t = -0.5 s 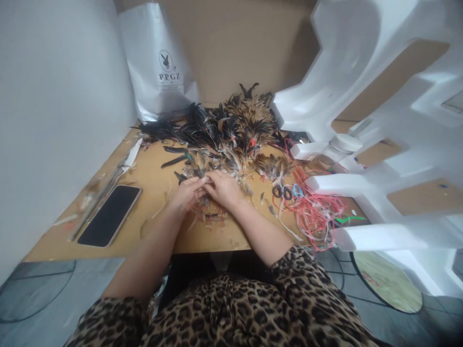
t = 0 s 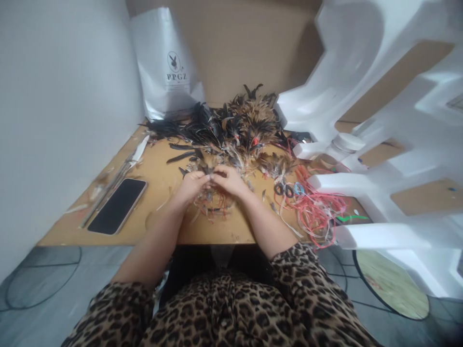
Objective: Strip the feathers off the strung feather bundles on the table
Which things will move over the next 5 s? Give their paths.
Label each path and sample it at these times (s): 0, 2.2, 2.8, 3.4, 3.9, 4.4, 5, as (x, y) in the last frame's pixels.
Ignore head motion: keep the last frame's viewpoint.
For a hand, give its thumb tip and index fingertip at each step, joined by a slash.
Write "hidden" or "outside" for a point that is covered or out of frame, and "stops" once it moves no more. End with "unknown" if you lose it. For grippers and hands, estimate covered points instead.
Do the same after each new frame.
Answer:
bunch of brown feathers: (207, 165) hidden (187, 155) (197, 158) (187, 155) (198, 159) (205, 160)
left hand: (213, 177)/(212, 180) (212, 170)/(216, 172) (197, 162)/(197, 162) (202, 165)/(203, 164) (193, 164)/(193, 161) (204, 167)/(206, 166) (211, 172)/(211, 173)
right hand: (211, 177)/(212, 178) (131, 138)/(132, 138) (220, 161)/(219, 163) (220, 169)/(216, 168) (215, 162)/(216, 155) (214, 160)/(213, 162) (212, 165)/(212, 168)

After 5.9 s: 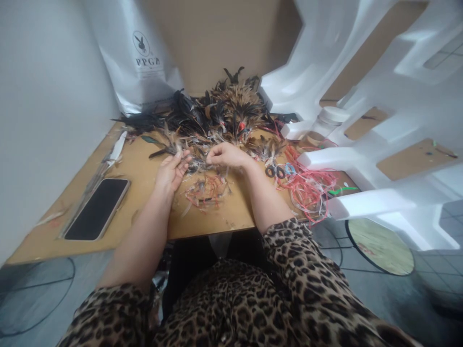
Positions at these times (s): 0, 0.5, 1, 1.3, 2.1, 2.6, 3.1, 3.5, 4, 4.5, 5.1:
bunch of brown feathers: (172, 147) (177, 145) (180, 147) (183, 149) (188, 151) (183, 148) (185, 147) (186, 149) (193, 150) (174, 145) (182, 147)
left hand: (183, 154)/(183, 154) (185, 154)/(186, 155) (188, 157)/(189, 158) (192, 159)/(192, 160) (194, 161)/(196, 157) (188, 159)/(187, 157) (193, 159)/(194, 159) (197, 163)/(198, 163) (201, 164)/(201, 164) (186, 155)/(187, 154) (192, 158)/(193, 157)
right hand: (208, 163)/(208, 165) (214, 158)/(211, 159) (210, 149)/(210, 151) (204, 146)/(208, 149) (196, 153)/(200, 155) (198, 151)/(199, 149) (193, 154)/(197, 156) (194, 156)/(198, 159) (192, 157)/(201, 163) (191, 158)/(192, 151) (192, 163)/(192, 156)

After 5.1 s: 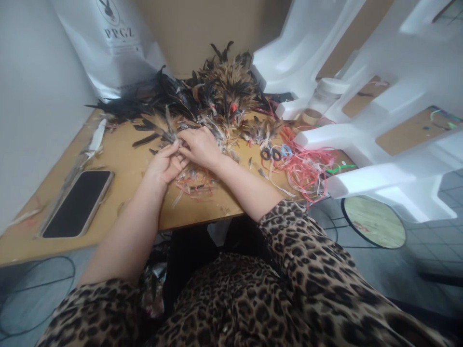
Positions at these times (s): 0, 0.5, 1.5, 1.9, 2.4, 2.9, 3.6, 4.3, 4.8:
bunch of brown feathers: (166, 130) (164, 130) (151, 127) (151, 127) (158, 127) (175, 135) (178, 132) (176, 132) (183, 134)
short pink string: hidden hidden hidden (182, 183) (194, 145) (195, 142) (194, 142) stops
left hand: (180, 142)/(180, 141) (176, 141)/(176, 140) (165, 136)/(167, 135) (165, 137)/(167, 136) (171, 140)/(173, 140) (186, 149)/(187, 150) (185, 146)/(187, 146) (185, 145)/(189, 145) (191, 149)/(193, 150)
right hand: (180, 147)/(179, 141) (181, 145)/(179, 139) (182, 180)/(187, 183) (181, 183)/(185, 186) (189, 131)/(196, 137) (195, 125)/(199, 132) (192, 129)/(197, 134) (189, 140)/(193, 142) (191, 144)/(195, 148)

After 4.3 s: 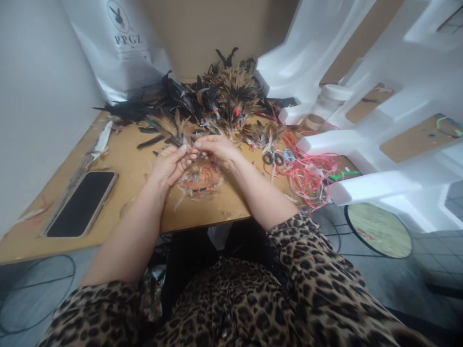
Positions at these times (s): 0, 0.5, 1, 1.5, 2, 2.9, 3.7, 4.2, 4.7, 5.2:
bunch of brown feathers: (180, 135) (187, 137) (188, 140) (184, 136) (177, 133) (176, 135) (184, 140) (190, 141) (200, 160) (216, 162)
short pink string: (194, 147) (196, 149) (195, 152) (196, 150) (207, 154) (204, 147) (203, 140) (196, 147) hidden hidden
left hand: (188, 148)/(192, 148) (194, 152)/(196, 153) (195, 154)/(195, 155) (194, 151)/(196, 153) (188, 147)/(190, 149) (187, 147)/(189, 148) (193, 152)/(194, 150) (200, 158)/(200, 159) (207, 171)/(203, 176) (213, 172)/(209, 179)
right hand: (193, 144)/(196, 145) (194, 147)/(198, 151) (194, 154)/(196, 156) (197, 150)/(199, 152) (217, 158)/(220, 162) (208, 142)/(214, 147) (207, 127)/(208, 136) (196, 140)/(197, 139) (194, 157)/(194, 155) (194, 154)/(196, 151)

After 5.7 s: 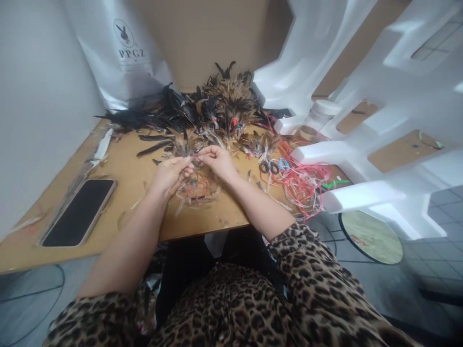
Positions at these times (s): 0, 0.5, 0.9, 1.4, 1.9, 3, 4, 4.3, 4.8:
bunch of brown feathers: (184, 147) (186, 148) (192, 153) (211, 166) (188, 147) (211, 170) (196, 152) stops
left hand: (191, 159)/(191, 163) (192, 162)/(192, 165) (195, 175)/(196, 179) (203, 171)/(203, 176) (193, 159)/(193, 163) (206, 176)/(205, 182) (201, 171)/(200, 173) (194, 163)/(196, 165) (198, 163)/(201, 165)
right hand: (198, 157)/(199, 155) (196, 160)/(191, 158) (192, 166)/(189, 168) (199, 162)/(199, 157) (196, 160)/(192, 157) (202, 164)/(203, 164) (202, 157)/(207, 158) (201, 160)/(205, 162) (200, 163)/(204, 163)

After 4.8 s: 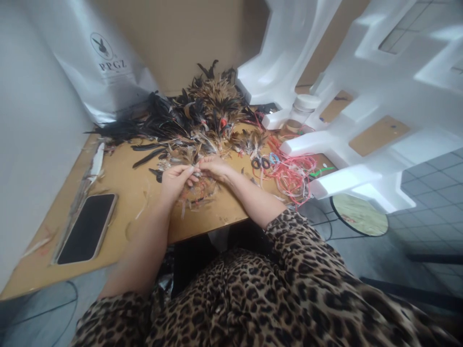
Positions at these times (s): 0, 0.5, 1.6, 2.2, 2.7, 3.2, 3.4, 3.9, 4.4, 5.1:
right hand: (195, 168)/(199, 168) (197, 166)/(199, 168) (198, 169)/(194, 169) (198, 172)/(189, 166) (199, 172)/(188, 168) (197, 170)/(194, 171) (197, 169)/(195, 172) (195, 172)/(195, 173) (195, 169)/(190, 169) (194, 171)/(193, 173)

